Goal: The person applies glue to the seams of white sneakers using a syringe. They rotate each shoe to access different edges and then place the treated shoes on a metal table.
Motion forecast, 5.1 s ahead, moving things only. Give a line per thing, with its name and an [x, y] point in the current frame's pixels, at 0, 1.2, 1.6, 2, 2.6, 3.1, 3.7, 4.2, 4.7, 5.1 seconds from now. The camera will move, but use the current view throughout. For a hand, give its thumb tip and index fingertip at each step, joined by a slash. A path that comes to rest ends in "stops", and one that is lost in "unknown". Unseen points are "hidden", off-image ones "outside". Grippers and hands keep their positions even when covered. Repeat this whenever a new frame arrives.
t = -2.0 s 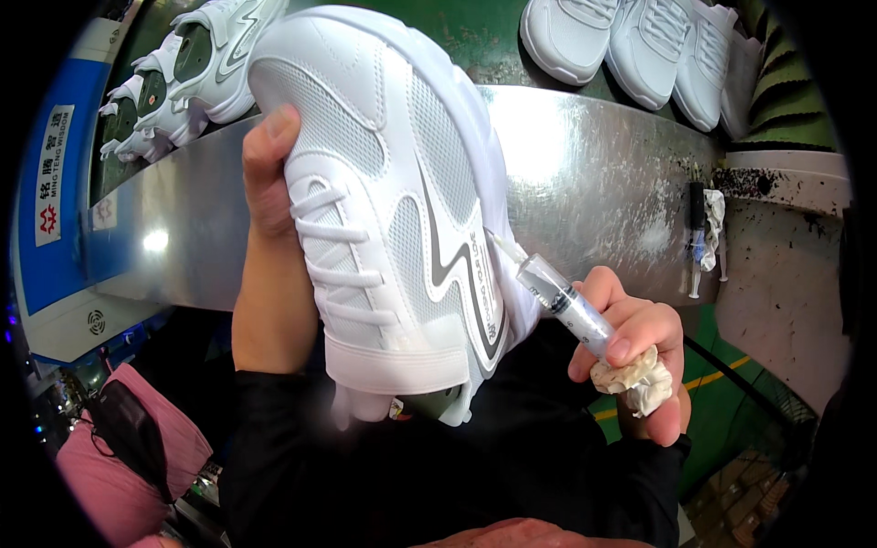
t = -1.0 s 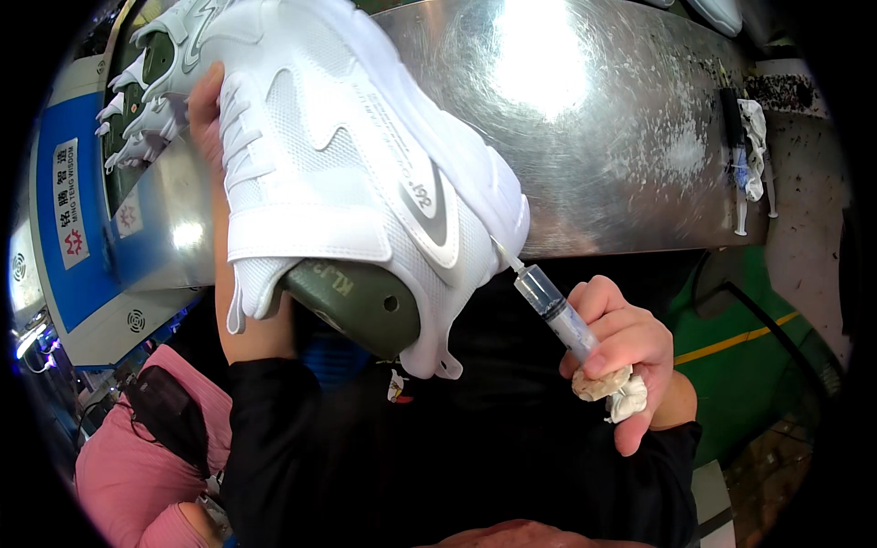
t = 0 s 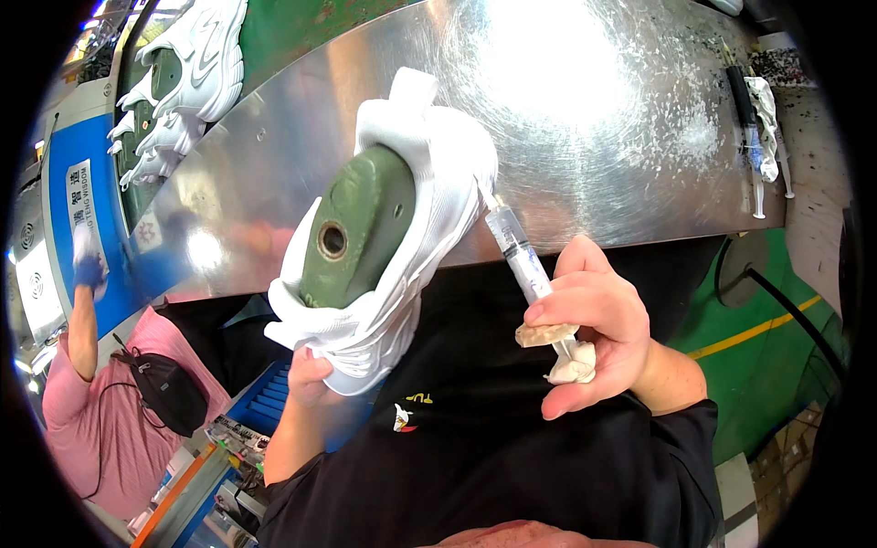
clear glue syringe with padded plunger: [529, 274] [498, 314] [506, 355] [565, 415] [669, 454] [655, 419] [650, 394] [667, 412] [672, 130] [668, 117]
white sneaker with green last: [391, 233] [368, 241] [361, 249] [372, 243] [469, 211] [491, 187] [483, 156] [487, 145] [353, 104] outside
left hand: [327, 364]/[350, 303] [396, 397]/[441, 294] [391, 390]/[453, 300] [427, 396]/[469, 306] [550, 343]/[600, 286] [591, 298]/[631, 245] [613, 276]/[655, 241] [613, 263]/[651, 228] [309, 263]/[330, 193] outside
right hand: [536, 414]/[531, 315] [515, 462]/[497, 372] [538, 493]/[511, 407] outside/[568, 476] outside/[634, 510] [590, 471]/[608, 460] [596, 432]/[610, 431] [596, 459]/[629, 447] [620, 207]/[662, 146] [621, 201]/[656, 137]

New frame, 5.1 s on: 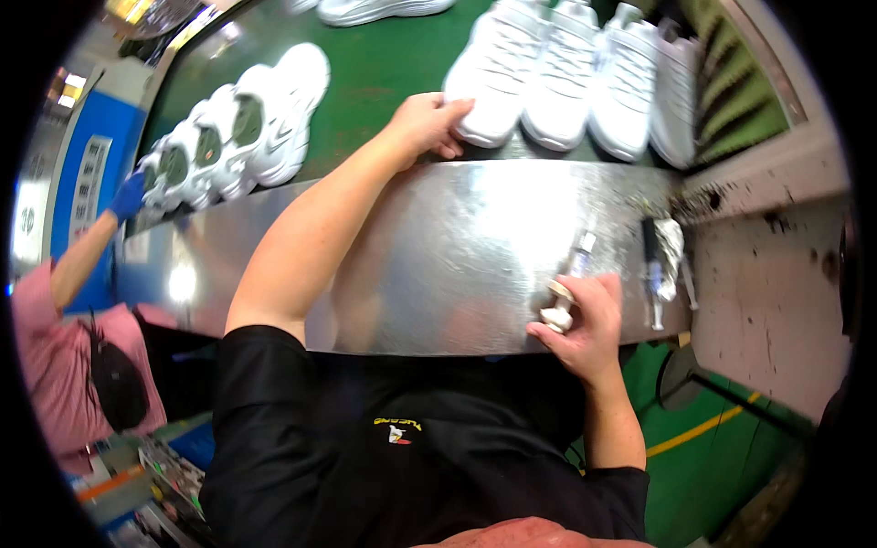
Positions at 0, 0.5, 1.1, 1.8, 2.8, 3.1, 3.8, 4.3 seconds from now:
clear glue syringe with padded plunger: [575, 267] [591, 269] [590, 283] [599, 341] [315, 294] [298, 289] [420, 296] [455, 305]
white sneaker with green last: [281, 115] [309, 99] [360, 212] [419, 213] [317, 294] [307, 299] [344, 271] [360, 266]
left hand: [473, 104]/[467, 114] [311, 142]/[275, 108] [358, 308]/[312, 235] [356, 108]/[368, 95] [288, 313]/[299, 190] [289, 322]/[293, 193] [279, 253]/[292, 168] [269, 214]/[309, 176]
right hand: [532, 324]/[563, 282] [551, 327]/[585, 279] [554, 342]/[587, 289] [581, 415]/[604, 342] outside/[252, 329] outside/[235, 309] [564, 499]/[435, 338] [572, 449]/[473, 336]

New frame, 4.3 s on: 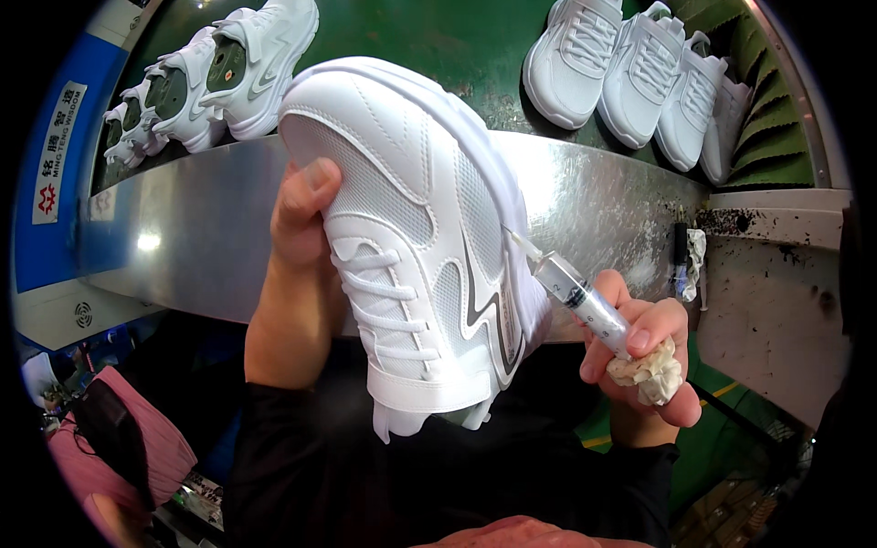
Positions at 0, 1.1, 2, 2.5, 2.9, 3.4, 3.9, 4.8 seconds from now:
clear glue syringe with padded plunger: [592, 310] [572, 376] [522, 349] [526, 350] [514, 372] [512, 404] [589, 468] [608, 452]
white sneaker with green last: [418, 247] [449, 271] [370, 285] [419, 298] [411, 296] [416, 305] [446, 311] [535, 299]
left hand: [315, 173]/[370, 125] [312, 111]/[382, 99] [248, 336]/[258, 296] [373, 422]/[393, 354] [393, 433]/[421, 368] [411, 433]/[450, 368] [469, 425]/[498, 378] [573, 373]/[597, 340]
right hand: [700, 435]/[630, 346] [633, 458]/[592, 398] [529, 445]/[527, 381] [528, 454]/[529, 385] [524, 476]/[516, 407] [537, 502]/[521, 439] outside/[591, 504] [561, 499]/[586, 478]

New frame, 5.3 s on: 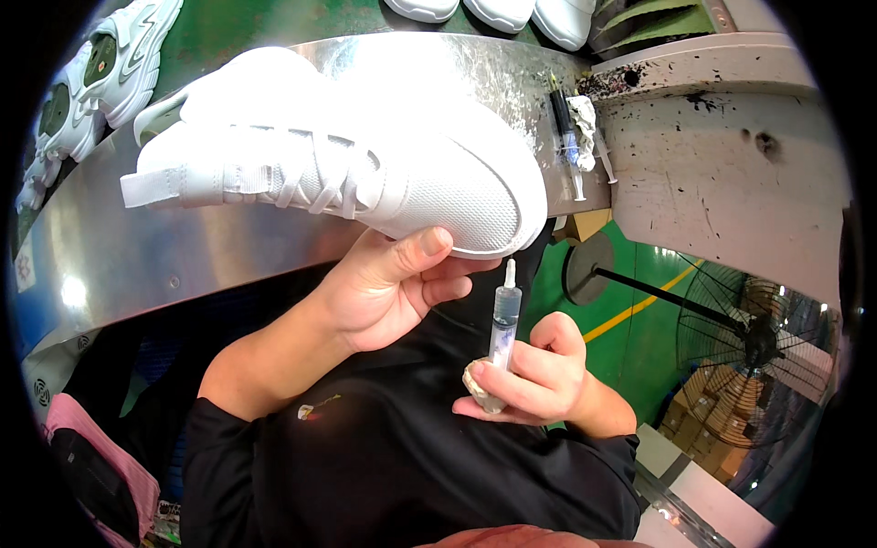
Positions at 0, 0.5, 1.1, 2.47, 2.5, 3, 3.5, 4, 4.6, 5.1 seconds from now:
clear glue syringe with padded plunger: [502, 340] [516, 234] [534, 211] [548, 208] [548, 206] [552, 216] [567, 164] [385, 39] [207, 56] [336, 54]
white sneaker with green last: [343, 153] [223, 214] outside outside stops
white sneaker with green last: [126, 62] [126, 62] [126, 62] [135, 103] [139, 112] [244, 136] [216, 121] [126, 175] [84, 214] [118, 172]
left hand: [428, 226]/[471, 209] [224, 362]/[244, 291] outside/[314, 14] [98, 169]/[78, 134] [108, 196]/[73, 146] [177, 60]/[196, 75] [170, 62]/[203, 1] [178, 176]/[177, 45] [167, 221]/[175, 66] [176, 169]/[158, 49]
right hand: [473, 387]/[483, 371] [512, 335]/[509, 255] [528, 235]/[527, 213] [572, 217]/[549, 206] [573, 213]/[548, 203] [575, 268]/[556, 209] [673, 291]/[589, 169] unknown

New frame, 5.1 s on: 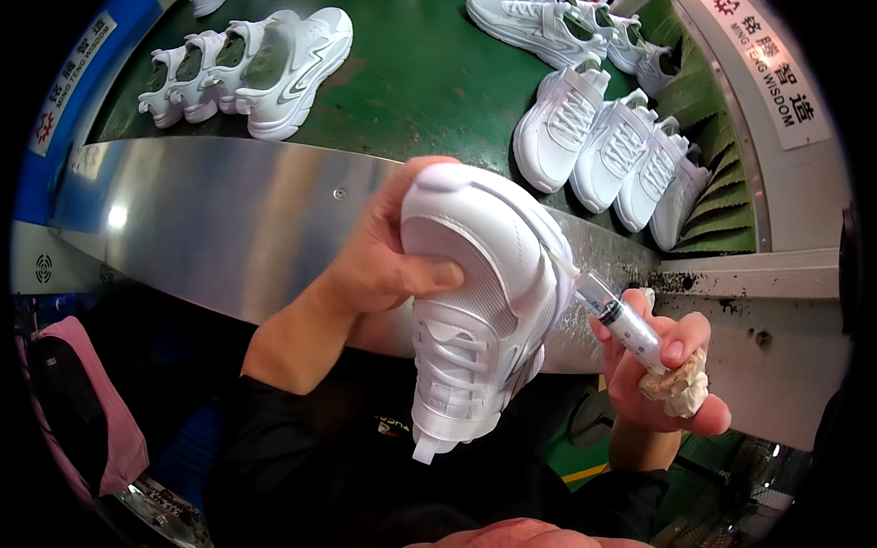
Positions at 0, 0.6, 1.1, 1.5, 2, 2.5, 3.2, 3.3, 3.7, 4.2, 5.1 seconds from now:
clear glue syringe with padded plunger: [626, 326] [590, 329] [567, 340] [555, 368] [548, 394] [543, 400] [513, 374] [512, 373] [514, 375] [507, 392] [567, 480]
white sneaker with green last: [482, 301] [464, 284] [455, 277] [441, 282] [424, 297] [413, 294] [358, 301] [372, 312] [418, 322] [426, 323] [459, 334]
left hand: [454, 288]/[461, 164] [413, 205]/[441, 165] [398, 173]/[440, 164] [380, 150]/[432, 147] [387, 143]/[434, 143] [371, 154]/[418, 162] [249, 320]/[262, 286] [266, 353]/[279, 312] [359, 425]/[366, 363] [401, 441]/[409, 378] [465, 435]/[492, 398]
right hand: [730, 429]/[674, 357] [669, 424]/[618, 352] [633, 437]/[590, 365] [609, 456]/[574, 395] [600, 463]/[567, 415] [581, 469]/[557, 420] [516, 451]/[520, 401] [513, 451]/[518, 400] [512, 457]/[519, 402] [509, 476]/[513, 420] outside/[572, 508]

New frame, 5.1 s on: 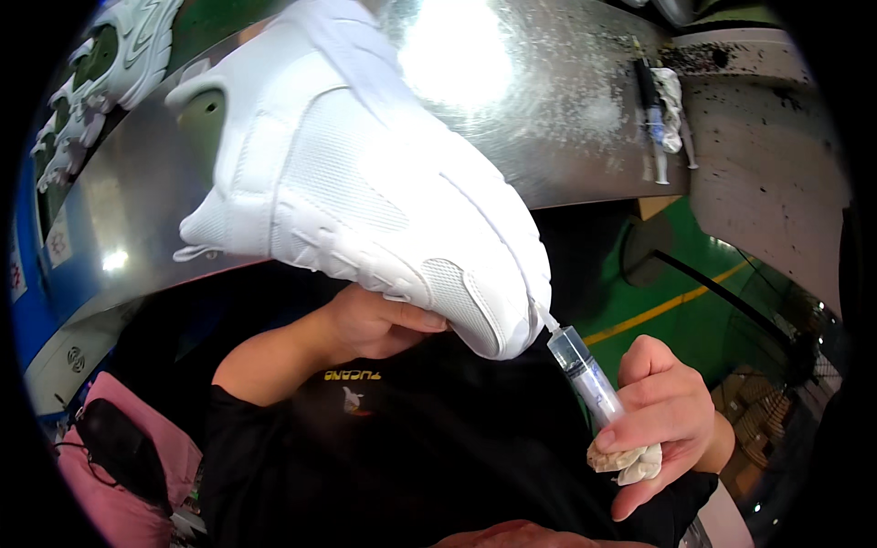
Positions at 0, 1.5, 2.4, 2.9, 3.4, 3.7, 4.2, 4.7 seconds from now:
clear glue syringe with padded plunger: [595, 389] [639, 300] [573, 102] [570, 106] [590, 131] [624, 165] [647, 159] hidden
white sneaker with green last: [370, 185] [397, 142] outside stops
white sneaker with green last: [126, 52] [126, 52] [126, 52] outside [236, 88] [277, 91] [262, 49] [114, 139]
left hand: [433, 328]/[465, 262] [461, 283]/[494, 214] outside [187, 9]/[145, 1] [256, 221]/[171, 144] [186, 31]/[206, 27] outside [181, 142]/outside
right hand: [608, 524]/[600, 446] [564, 375]/[609, 335] [533, 171]/[559, 118] [529, 168]/[555, 115] [557, 202]/[582, 147] [615, 227]/[621, 166] [679, 330]/[649, 174] unknown

